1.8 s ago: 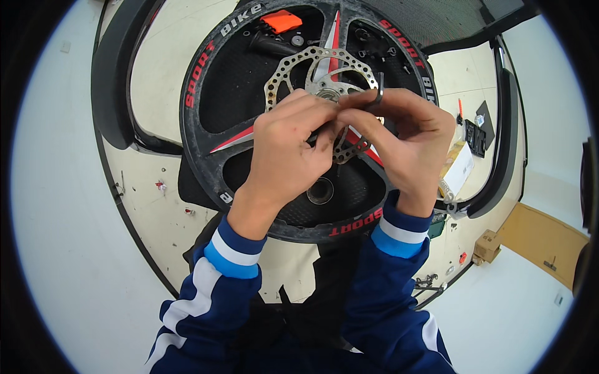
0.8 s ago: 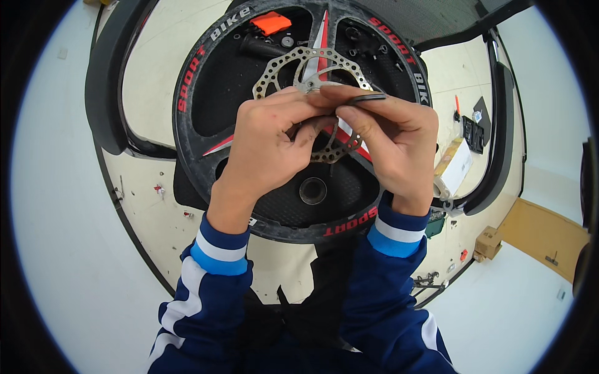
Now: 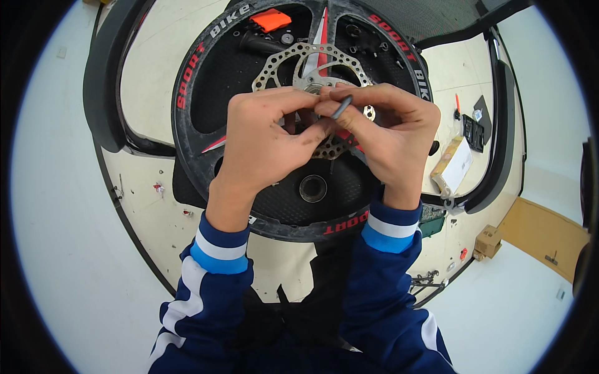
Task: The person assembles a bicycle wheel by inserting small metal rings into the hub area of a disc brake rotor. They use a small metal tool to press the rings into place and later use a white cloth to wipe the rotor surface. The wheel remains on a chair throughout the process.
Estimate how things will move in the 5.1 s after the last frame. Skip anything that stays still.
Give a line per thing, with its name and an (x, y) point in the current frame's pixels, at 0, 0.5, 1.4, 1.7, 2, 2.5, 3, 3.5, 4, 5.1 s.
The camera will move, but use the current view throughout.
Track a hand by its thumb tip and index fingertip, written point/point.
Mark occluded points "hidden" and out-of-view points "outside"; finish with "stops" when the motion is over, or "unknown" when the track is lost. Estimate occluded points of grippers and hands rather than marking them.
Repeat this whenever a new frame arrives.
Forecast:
black L-shaped hex key: (343, 106) (336, 91) (362, 93) (374, 96) (386, 99) (381, 94) (361, 73) (352, 77) (354, 80) (350, 72)
small silver rotor bolt: hidden hidden (285, 183) (336, 109) (324, 96) (303, 75) (309, 76) (302, 76) (302, 78) (311, 73)
left hand: (321, 120)/(321, 107) (325, 114)/(327, 99) (275, 189)/(276, 182) (323, 124)/(332, 111) (324, 111)/(338, 97) (298, 79)/(306, 63) (301, 83)/(312, 66) (297, 85)/(296, 69) (295, 81)/(297, 69) (305, 80)/(306, 66)
right hand: (331, 105)/(333, 88) (338, 97)/(338, 82) (376, 84)/(378, 68) (389, 85)/(393, 70) (397, 89)/(401, 75) (395, 83)/(395, 69) (377, 59)/(379, 46) (367, 62)/(370, 50) (370, 64)/(373, 51) (368, 55)/(370, 44)

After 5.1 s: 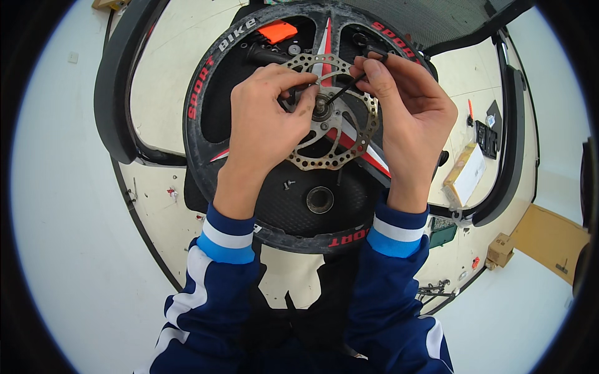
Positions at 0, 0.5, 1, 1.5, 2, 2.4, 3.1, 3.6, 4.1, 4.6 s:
black L-shaped hex key: (354, 82) (352, 82) (355, 84) (357, 76) (346, 72) (350, 77) (345, 67) (360, 66) (359, 66) (363, 60)
small silver rotor bolt: (317, 83) (317, 84) (318, 88) (319, 93) (317, 90) (325, 94) hidden hidden hidden hidden
left hand: (312, 91)/(312, 76) (311, 92)/(316, 77) (306, 94)/(313, 79) (312, 96)/(317, 83) (318, 96)/(314, 70) (323, 101)/(322, 78) (323, 99)/(327, 79) (325, 97)/(330, 76) (322, 93)/(329, 73) (326, 90)/(335, 74)
right hand: (371, 65)/(373, 54) (368, 66)/(370, 54) (370, 66)/(374, 56) (377, 62)/(379, 51) (365, 62)/(366, 48) (372, 65)/(371, 51) (342, 75)/(344, 60) (348, 73)/(357, 62) (343, 76)/(348, 62) (347, 68)/(343, 50)

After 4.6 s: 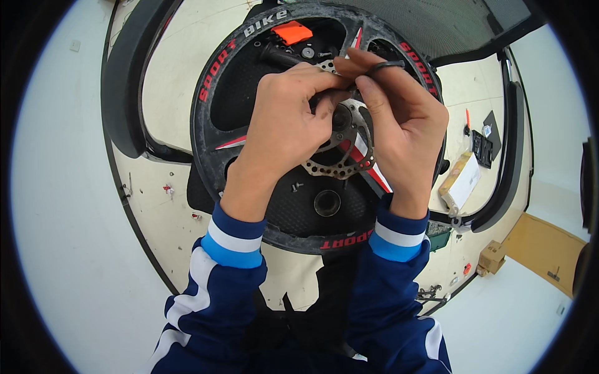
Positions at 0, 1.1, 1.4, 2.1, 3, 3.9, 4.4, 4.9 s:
black L-shaped hex key: (373, 70) (362, 74) (363, 78) (369, 69) (403, 78) (383, 105) (392, 100) (380, 103)
small silver rotor bolt: (299, 184) (299, 184) (299, 184) (299, 184) (303, 186) (350, 125) stops
left hand: (332, 96)/(342, 80) (332, 94)/(340, 80) (332, 97)/(338, 83) (332, 92)/(342, 77) (287, 183)/(281, 175) (336, 129)/(332, 121) (334, 128)/(329, 121) (336, 127)/(329, 128)
right hand: (357, 77)/(354, 59) (353, 80)/(363, 66) (362, 86)/(356, 67) (358, 85)/(358, 65) (409, 77)/(408, 63) (388, 103)/(387, 88) (390, 102)/(390, 89) (388, 95)/(383, 82)

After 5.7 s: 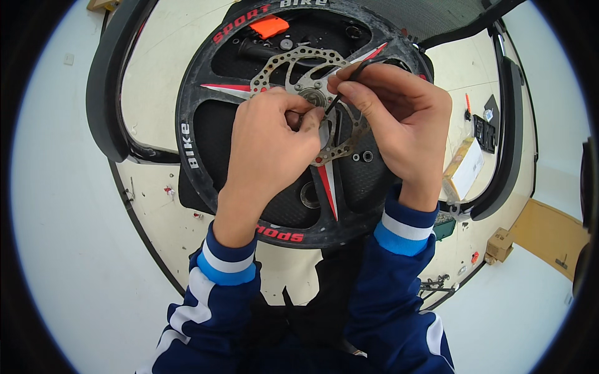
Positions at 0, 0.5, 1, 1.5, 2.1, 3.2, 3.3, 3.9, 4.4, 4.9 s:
black L-shaped hex key: (349, 80) (351, 81) (348, 84) (367, 93) (367, 92) (372, 111) (372, 110) (360, 100) (342, 93) (347, 104)
left hand: (313, 117)/(307, 115) (317, 125)/(313, 113) (320, 125)/(322, 110) (318, 118)/(327, 108) (321, 127)/(324, 116) (318, 127)/(322, 118) (319, 127)/(322, 118) (320, 125)/(325, 117) (322, 124)/(322, 115) (324, 123)/(327, 111)
right hand: (349, 88)/(346, 71) (345, 92)/(343, 75) (346, 93)/(349, 77) (345, 103)/(337, 88) (347, 103)/(340, 89) (343, 115)/(333, 101) (344, 114)/(335, 101) (341, 113)/(341, 95) (336, 111)/(335, 92) (334, 110)/(338, 92)

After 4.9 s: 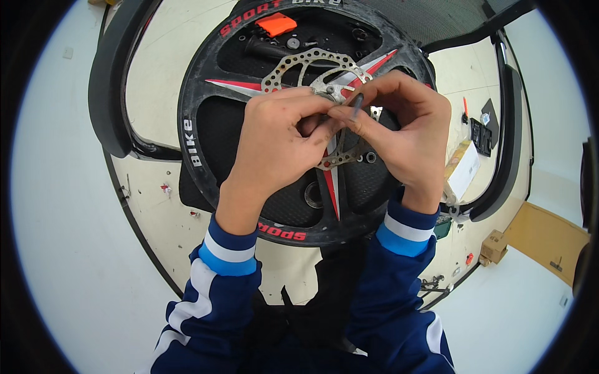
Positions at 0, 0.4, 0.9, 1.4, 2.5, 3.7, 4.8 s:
black L-shaped hex key: (357, 105) (373, 86) (373, 85) (373, 89) (365, 91) (363, 119) (371, 99)
left hand: (332, 123)/(335, 111) (336, 123)/(338, 114) (337, 122)/(335, 112) (338, 122)/(334, 113) (331, 120)/(337, 111) (312, 126)/(312, 121) (275, 206)/(278, 197)
right hand: (344, 110)/(348, 92) (357, 99)/(346, 88) (353, 97)/(347, 87) (351, 102)/(355, 92) (358, 100)/(349, 82) (364, 90)/(343, 87) (356, 108)/(353, 96)

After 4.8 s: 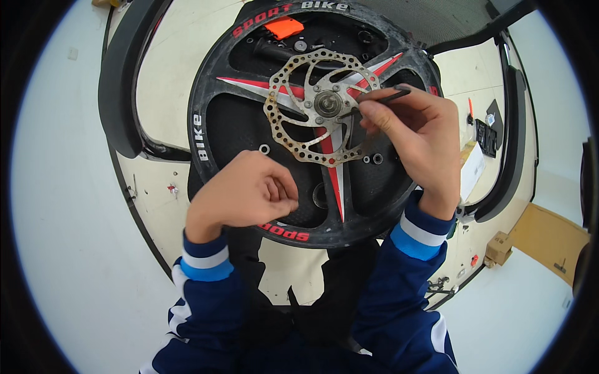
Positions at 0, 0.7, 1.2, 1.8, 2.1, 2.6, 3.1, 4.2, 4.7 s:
black L-shaped hex key: (382, 99) (428, 91) (435, 88) (429, 87) (416, 90) (395, 85) (394, 83) (388, 79) (390, 87)
small silver rotor bolt: (296, 205) (347, 82) (361, 80) (353, 85) (346, 99) (345, 101) hidden hidden hidden
left hand: (285, 206)/(287, 197) (345, 84)/(349, 70) (353, 79)/(356, 69) (344, 96)/(344, 79) (343, 105)/(349, 90) (342, 110)/(345, 93) (340, 114)/(346, 100) (336, 106)/(342, 92) (340, 113)/(345, 100)
right hand: (367, 108)/(364, 96) (424, 88)/(417, 76) (440, 84)/(422, 68) (426, 86)/(416, 73) (407, 90)/(402, 80) (380, 86)/(380, 82) (375, 91)/(377, 88) (371, 86)/(371, 82) (366, 96)/(376, 94)

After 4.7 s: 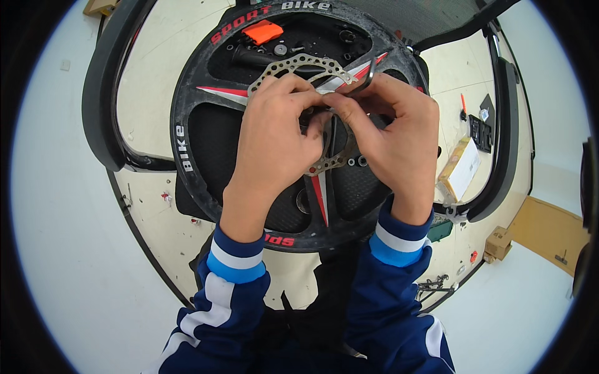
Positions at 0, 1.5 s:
left hand: (316, 117)/(320, 103) (329, 115)/(328, 106)
right hand: (336, 98)/(347, 95) (337, 101)/(335, 81)

